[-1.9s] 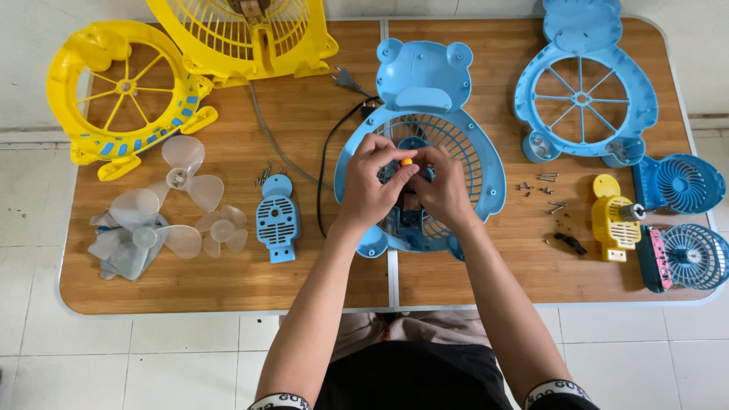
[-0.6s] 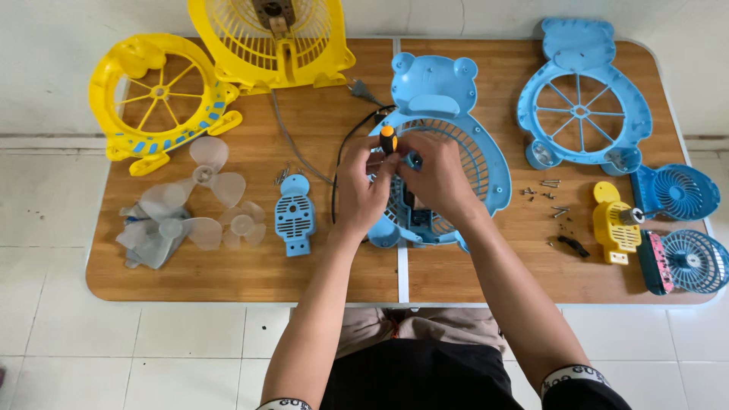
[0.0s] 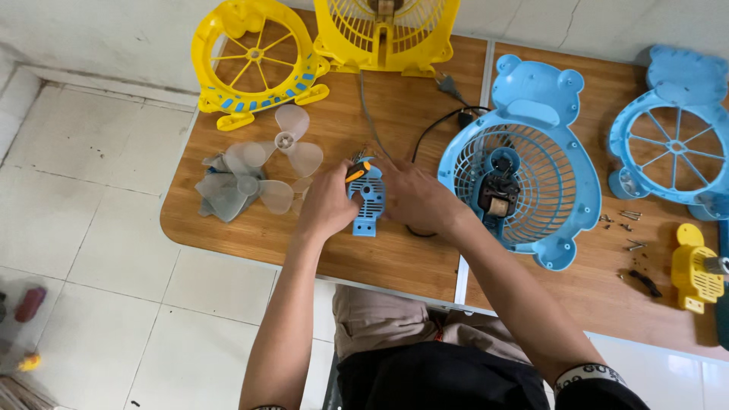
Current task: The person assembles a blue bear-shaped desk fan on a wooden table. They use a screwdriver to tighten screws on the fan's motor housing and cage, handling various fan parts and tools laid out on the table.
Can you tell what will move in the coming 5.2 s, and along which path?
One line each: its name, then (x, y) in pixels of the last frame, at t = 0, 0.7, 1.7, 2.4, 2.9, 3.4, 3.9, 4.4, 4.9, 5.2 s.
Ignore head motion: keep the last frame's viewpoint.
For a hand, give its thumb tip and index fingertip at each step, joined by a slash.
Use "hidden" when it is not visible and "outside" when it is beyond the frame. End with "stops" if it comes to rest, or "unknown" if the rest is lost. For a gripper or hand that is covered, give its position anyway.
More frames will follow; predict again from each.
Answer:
orange and black screwdriver: (357, 172) (354, 185) (485, 156) (499, 176) (494, 189) stops
blue slotted motor cover: (366, 196) (368, 197) (512, 173) (517, 182) (510, 191) stops
left hand: (358, 191)/(356, 167) (353, 212)/(354, 175) (488, 199)/(498, 135) (495, 202)/(507, 156) (482, 210)/(495, 170) (481, 209)/(494, 170) (485, 211)/(493, 170) (497, 220)/(497, 168) (492, 212)/(493, 171) (489, 210)/(493, 171)
right hand: (381, 219)/(373, 157) (382, 214)/(377, 172) (530, 208)/(540, 138) (527, 214)/(536, 162) (521, 217)/(529, 172) (522, 216)/(526, 170) (523, 218)/(527, 165) (515, 228)/(524, 167) (511, 224)/(525, 165) (510, 223)/(524, 165)

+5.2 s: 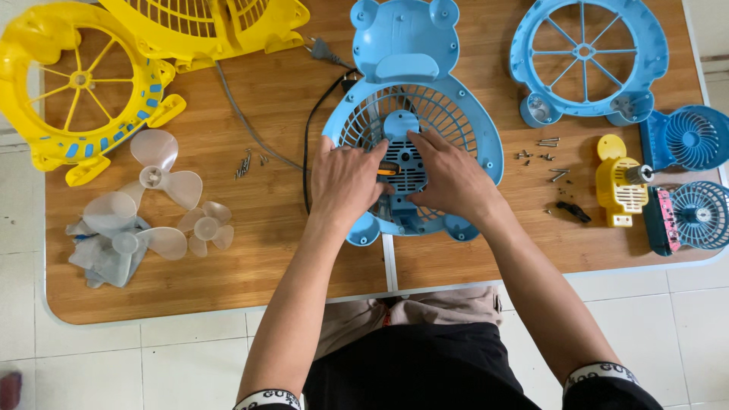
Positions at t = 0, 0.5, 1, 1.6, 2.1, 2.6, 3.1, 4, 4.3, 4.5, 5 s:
left hand: (390, 191)/(383, 145) (390, 191)/(383, 147) (390, 190)/(385, 150) (389, 189)/(384, 148) (391, 190)/(384, 148) (384, 178)/(383, 145) (363, 153)/(367, 171) (386, 182)/(378, 169) (368, 157)/(386, 154) (378, 165)/(371, 159) (377, 162)/(369, 159)
right hand: (413, 202)/(411, 131) (413, 200)/(412, 133) (417, 203)/(410, 132) (418, 201)/(412, 130) (415, 204)/(414, 134) (413, 205)/(413, 133) (422, 195)/(414, 130) (425, 190)/(412, 132) (424, 193)/(411, 132) (426, 193)/(413, 133) (430, 191)/(415, 132)

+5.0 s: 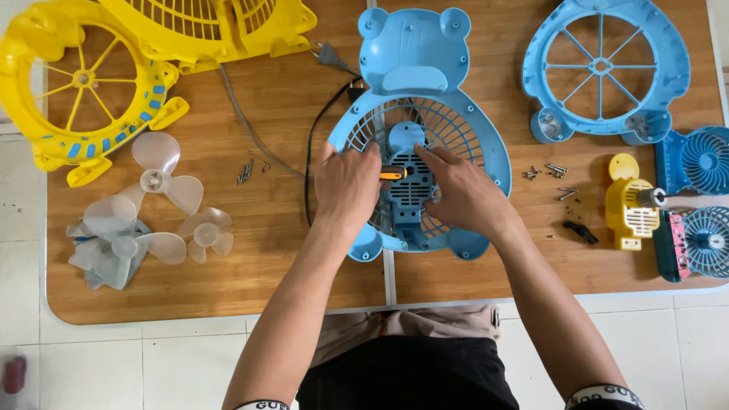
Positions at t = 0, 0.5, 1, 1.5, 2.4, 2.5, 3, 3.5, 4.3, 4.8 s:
orange and black screwdriver: (392, 173) (394, 172) (365, 165) (219, 168) (238, 170) (236, 168) (240, 159) (241, 157) (264, 134) (365, 145)
small metal screw: hidden hidden hidden hidden hidden hidden hidden (239, 159) (307, 135) (414, 154)
left hand: (379, 173)/(371, 170) (380, 177)/(371, 168) (361, 164)/(359, 151) (216, 177)/(213, 175) (227, 183)/(228, 186) (229, 180)/(228, 187) (243, 177)/(236, 183) (248, 173)/(235, 179) (301, 144)/(296, 120) (407, 158)/(406, 142)
right hand: (432, 205)/(418, 144) (417, 205)/(417, 142) (393, 176)/(395, 129) (251, 166)/(241, 158) (258, 171)/(262, 162) (260, 172)/(262, 162) (248, 163)/(248, 159) (245, 162)/(242, 155) (319, 148)/(312, 130) (425, 157)/(425, 138)

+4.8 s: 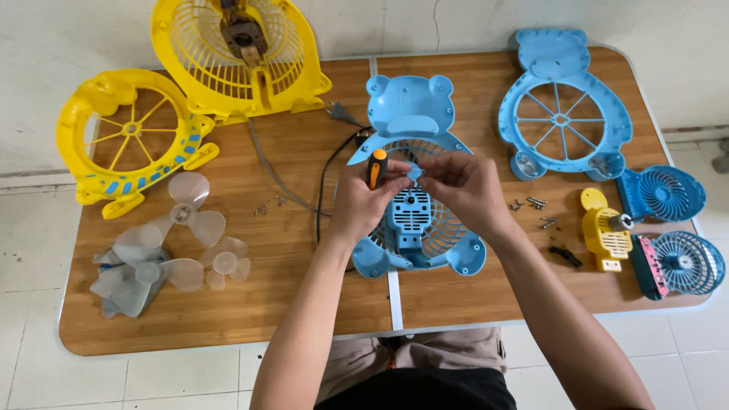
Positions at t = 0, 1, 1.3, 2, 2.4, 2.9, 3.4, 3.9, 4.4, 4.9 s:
orange and black screwdriver: (376, 170) (410, 189) (412, 192) (413, 200) (406, 164) (402, 177) (403, 182) (404, 187) stops
small metal screw: (415, 180) (429, 203) (428, 203) hidden hidden hidden hidden hidden hidden hidden
left hand: (410, 179)/(409, 168) (401, 196)/(401, 194) (394, 197)/(397, 197) (391, 201)/(399, 197) (404, 175)/(402, 178) (409, 189)/(402, 183) (409, 191)/(405, 187) (407, 195)/(410, 184) (404, 197)/(407, 185) (402, 201)/(410, 192)
right hand: (424, 182)/(423, 167) (436, 206)/(431, 200) (432, 205)/(429, 200) (438, 200)/(431, 195) (431, 198)/(430, 192) (421, 202)/(414, 185) (416, 214)/(412, 188) (426, 190)/(420, 165) (422, 188)/(414, 164) (418, 193)/(405, 179)

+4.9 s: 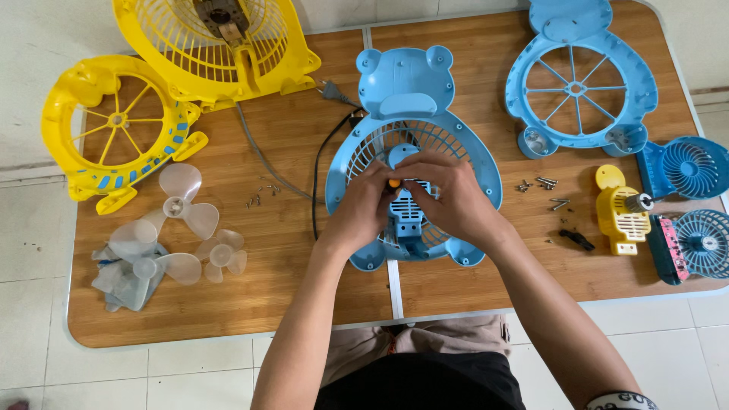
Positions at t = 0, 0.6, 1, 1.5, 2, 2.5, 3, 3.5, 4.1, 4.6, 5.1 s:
orange and black screwdriver: (393, 184) (393, 181) (399, 173) (396, 176) (403, 174) (400, 176) (397, 177) (398, 175) (391, 179) (407, 178) (401, 182)
left hand: (393, 194)/(401, 184) (394, 190)/(398, 181) (401, 185)/(395, 168) (397, 186)/(401, 161) (396, 186)/(399, 170) (406, 192)/(390, 169) (398, 187)/(400, 170) (408, 188)/(390, 171) (401, 191)/(400, 175) (407, 193)/(394, 176) (406, 191)/(396, 181)
right hand: (408, 187)/(392, 174) (399, 186)/(384, 171) (393, 178)/(409, 166) (404, 176)/(394, 161) (398, 185)/(396, 168) (401, 183)/(406, 167) (407, 183)/(390, 166) (401, 182)/(399, 167) (400, 185)/(389, 166) (399, 188)/(415, 174) (399, 193)/(386, 171)

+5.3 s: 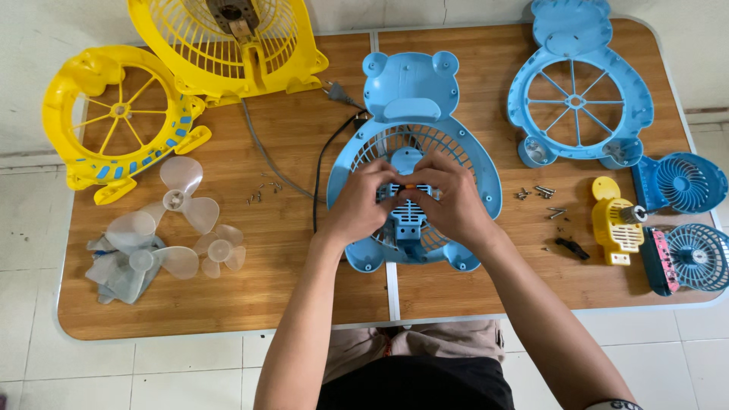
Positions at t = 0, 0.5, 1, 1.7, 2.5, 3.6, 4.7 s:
orange and black screwdriver: (409, 187) (412, 184) (405, 184) (404, 182) (405, 185) (402, 182) (429, 166)
left hand: (413, 198)/(408, 184) (408, 198)/(398, 181) (410, 194)/(397, 184) (409, 190)/(395, 182) (409, 191)/(403, 181) (405, 195)/(399, 181) (433, 183)/(432, 162)
right hand: (405, 197)/(397, 177) (398, 192)/(411, 176) (405, 192)/(397, 174) (396, 195)/(407, 179) (394, 195)/(405, 182) (399, 189)/(405, 178) (434, 181)/(429, 152)

